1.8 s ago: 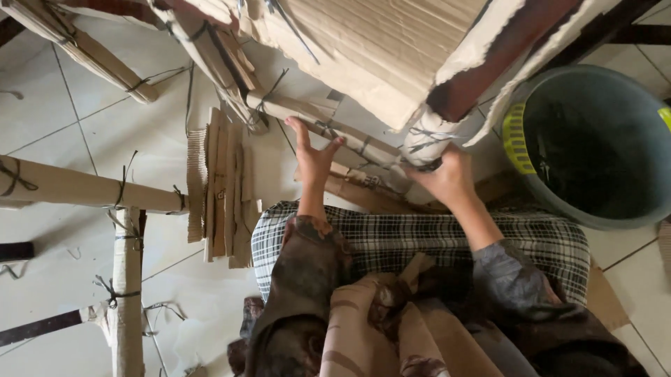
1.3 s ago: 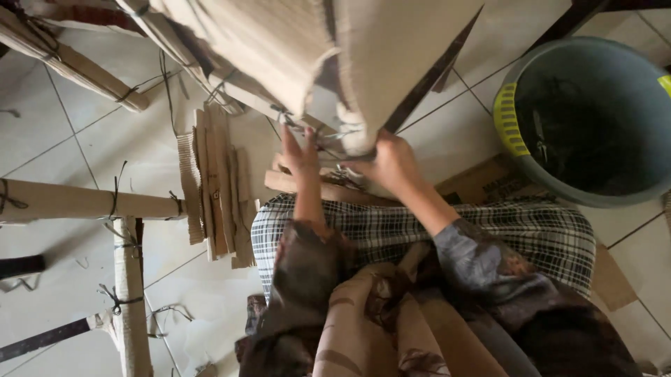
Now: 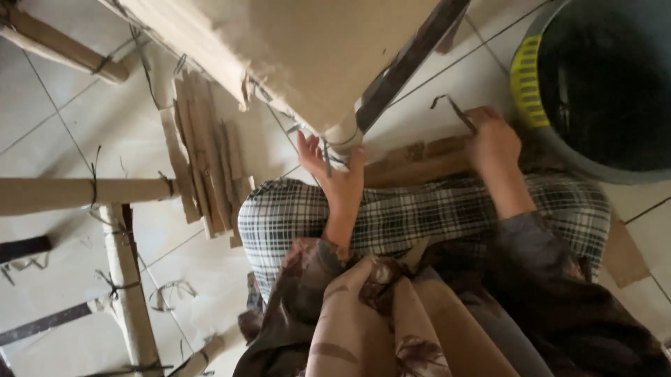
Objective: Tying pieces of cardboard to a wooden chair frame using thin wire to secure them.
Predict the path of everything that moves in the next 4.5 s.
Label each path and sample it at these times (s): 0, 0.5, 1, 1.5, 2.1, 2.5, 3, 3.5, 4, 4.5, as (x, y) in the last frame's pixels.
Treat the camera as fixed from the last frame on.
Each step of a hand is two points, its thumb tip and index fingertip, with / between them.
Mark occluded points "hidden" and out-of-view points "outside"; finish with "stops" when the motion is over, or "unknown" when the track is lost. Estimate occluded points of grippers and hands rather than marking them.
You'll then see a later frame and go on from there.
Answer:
dark wooden chair with cardboard-covered seat: (315, 58) (291, 33) (272, 47) (287, 76) (292, 83) (319, 83) (352, 67) (350, 70) (346, 46) (329, 47)
short black tie: (455, 110) hidden hidden hidden hidden (400, 156) (398, 155) (395, 154) (393, 153) (367, 153)
left hand: (359, 149)/(297, 134) (364, 135)/(316, 124) (347, 143)/(309, 137) (260, 175)/(201, 178) (271, 187)/(227, 190) (271, 164)/(214, 150) (282, 137)/(232, 114) (365, 144)/(312, 128) (358, 136)/(302, 116) (327, 120)/(268, 95)
right hand: (469, 135)/(466, 116) (412, 86)/(427, 57) (406, 72)/(420, 54) (357, 132)/(363, 113) (415, 85)/(423, 76) (422, 116)/(447, 107) (443, 132)/(479, 139) (447, 132)/(468, 134) (431, 124)/(449, 123) (392, 131)/(410, 137)

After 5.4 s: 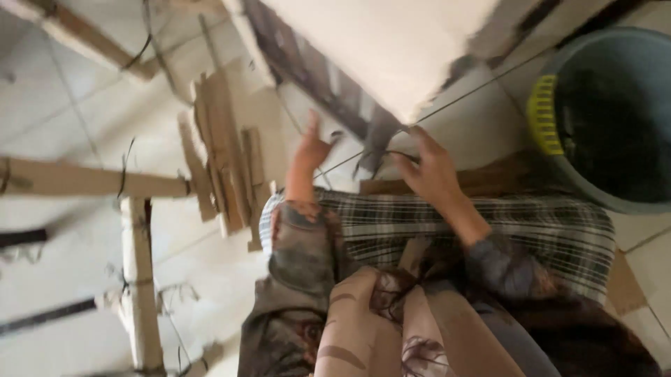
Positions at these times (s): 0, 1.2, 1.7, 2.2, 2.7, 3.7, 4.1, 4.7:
bunch of long pale cardboard strips: (218, 152) (218, 152) (218, 152) (218, 152) (199, 171) (169, 159) (323, 164) (533, 141)
brown cardboard strip with black print: hidden (210, 170) (246, 154) (278, 160) stops
left hand: (342, 136)/(315, 108) (277, 242)/(278, 231) (281, 243)/(283, 231) (293, 242)/(293, 235) (283, 244)/(285, 234) (279, 246)/(281, 237) (256, 239)/(263, 229) (441, 183)/(441, 165)
right hand: (388, 152)/(401, 127) (241, 196)/(224, 191) (248, 181)/(248, 185) (244, 199)/(239, 198) (232, 201)/(238, 201) (201, 209)/(199, 199) (341, 173)/(355, 168) (563, 133)/(552, 138)

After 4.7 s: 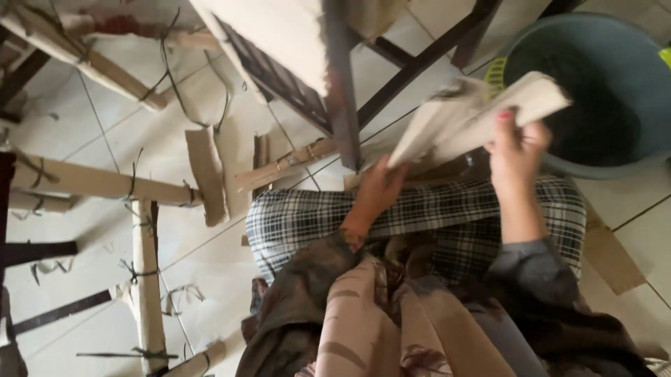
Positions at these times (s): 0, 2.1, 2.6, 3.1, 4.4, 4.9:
bunch of long pale cardboard strips: (477, 120) (356, 139) (340, 124) (330, 115) (333, 115) (339, 112)
left hand: (406, 169)/(406, 154) (318, 142)/(317, 132) (323, 140)/(325, 136) (327, 140)/(324, 134) (335, 145)/(306, 129) (351, 140)/(325, 119)
right hand: (503, 111)/(499, 118) (366, 139)/(366, 143) (358, 178)/(365, 176) (381, 167)/(379, 153) (437, 141)/(438, 134) (430, 127)/(431, 120)

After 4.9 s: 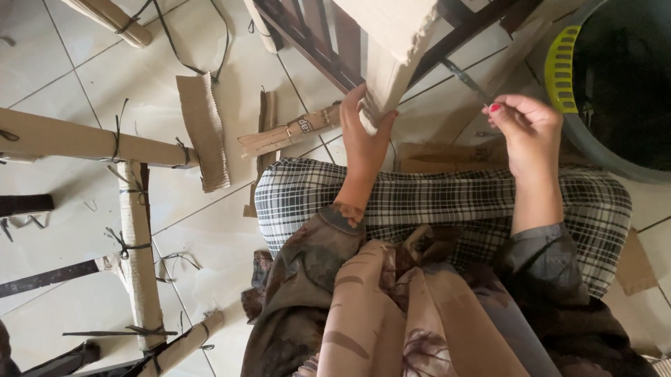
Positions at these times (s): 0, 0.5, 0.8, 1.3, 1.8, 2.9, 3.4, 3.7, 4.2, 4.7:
short black tie: (464, 79) (454, 65) (441, 67) (426, 75) (416, 82) (366, 116) (396, 118) (395, 117) (384, 111) (373, 116)
left hand: (392, 115)/(365, 86) (391, 112)/(367, 86) (393, 116)/(365, 90) (354, 100)/(325, 84) (358, 100)/(353, 89) (365, 132)/(366, 135) (388, 125)/(394, 115) (392, 121)/(401, 116) (378, 114)/(382, 107) (358, 111)/(355, 97)
right hand: (491, 108)/(493, 100) (480, 84)/(473, 78) (461, 76)/(455, 79) (441, 84)/(434, 82) (431, 84)/(423, 81) (366, 100)/(402, 89) (398, 134)/(399, 122) (387, 138)/(387, 127) (388, 113)/(381, 113) (384, 120)/(383, 122)

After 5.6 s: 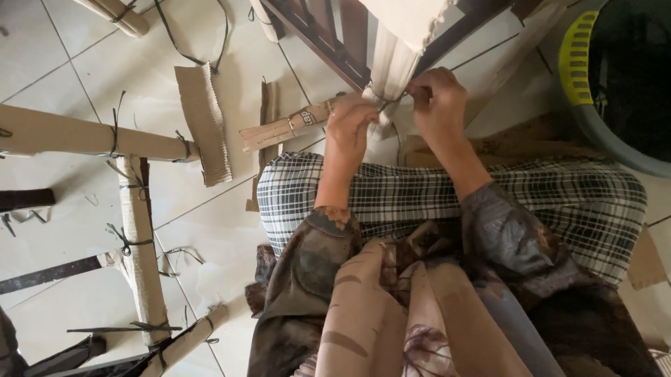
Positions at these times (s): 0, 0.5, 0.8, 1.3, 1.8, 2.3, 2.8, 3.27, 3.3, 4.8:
short black tie: (386, 103) (401, 100) (401, 107) (393, 107) (387, 102) (384, 99) (384, 103) (382, 104) (382, 104) (389, 102)
left hand: (366, 110)/(379, 111) (390, 110)/(401, 108) (397, 111)/(405, 109) (391, 107)/(392, 100) (387, 103)/(375, 85) (385, 113)/(356, 78) (382, 114)/(346, 84) (383, 114)/(353, 99) (384, 115)/(354, 99) (414, 192)/(411, 194)
right hand: (415, 80)/(411, 88) (420, 88)/(414, 93) (401, 114)/(402, 118) (402, 108)/(395, 108) (401, 105)/(393, 105) (399, 103)/(391, 107) (396, 108)/(393, 108) (388, 111)/(391, 108) (388, 112)/(390, 108) (410, 152)/(414, 154)

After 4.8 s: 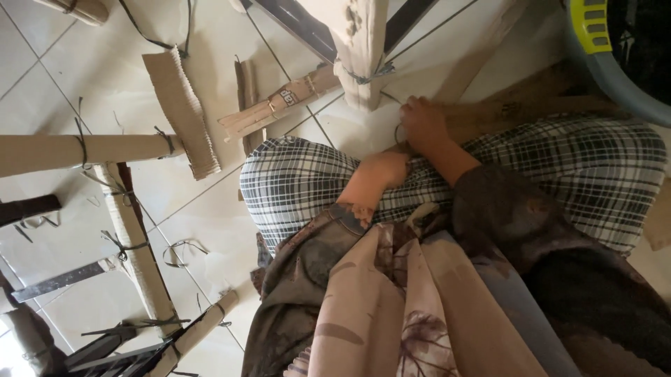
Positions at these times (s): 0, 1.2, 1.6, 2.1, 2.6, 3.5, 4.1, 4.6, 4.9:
long thin black tie: (398, 117) (463, 85) (406, 116) (397, 118) (414, 72) outside (441, 11) (438, 11) (406, 45)
left hand: (407, 165)/(405, 166) (430, 126)/(438, 129) (406, 118)/(412, 120) (395, 114)/(398, 127) (334, 89)/(351, 95) (322, 77)/(326, 70) (334, 80)/(337, 57) (342, 78)/(335, 49) (339, 76)/(321, 46)
right hand: (404, 118)/(408, 119) (482, 69)/(477, 69) (412, 124)/(404, 109) (396, 120)/(396, 112) (479, 60)/(482, 47) outside outside outside outside

